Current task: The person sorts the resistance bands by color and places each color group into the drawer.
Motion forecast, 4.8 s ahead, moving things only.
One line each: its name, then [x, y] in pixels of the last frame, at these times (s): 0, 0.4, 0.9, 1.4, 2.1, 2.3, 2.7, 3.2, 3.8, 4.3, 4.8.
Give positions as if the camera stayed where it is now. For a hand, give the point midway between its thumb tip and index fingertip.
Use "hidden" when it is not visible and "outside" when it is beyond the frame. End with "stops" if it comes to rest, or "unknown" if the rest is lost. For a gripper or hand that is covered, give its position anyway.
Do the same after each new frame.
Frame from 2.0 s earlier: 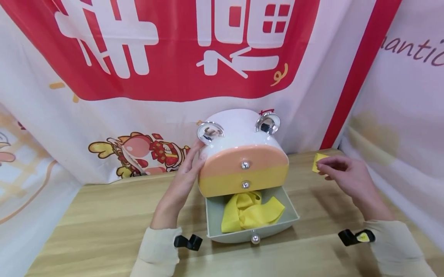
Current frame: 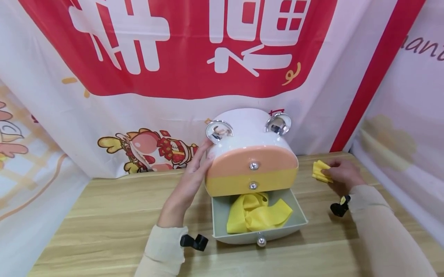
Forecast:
folded yellow resistance band: [322, 172] [321, 169] [330, 166] [285, 187] [247, 205] [248, 207] [255, 207] [254, 207] [255, 207] stops
right hand: [320, 170] [323, 163] [333, 161] [286, 181] [250, 202] [252, 204] [267, 206] [261, 207] [266, 210] [268, 244] [255, 248]

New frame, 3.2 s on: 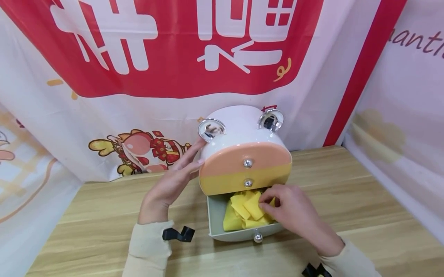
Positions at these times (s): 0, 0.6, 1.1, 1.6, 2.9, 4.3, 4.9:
gray-green drawer with silver knob: [253, 226] [253, 226] [253, 226] [254, 227] [250, 208] [246, 196] [245, 195]
right hand: [256, 204] [261, 207] [264, 240] [252, 244] [245, 220] [242, 203] [243, 200]

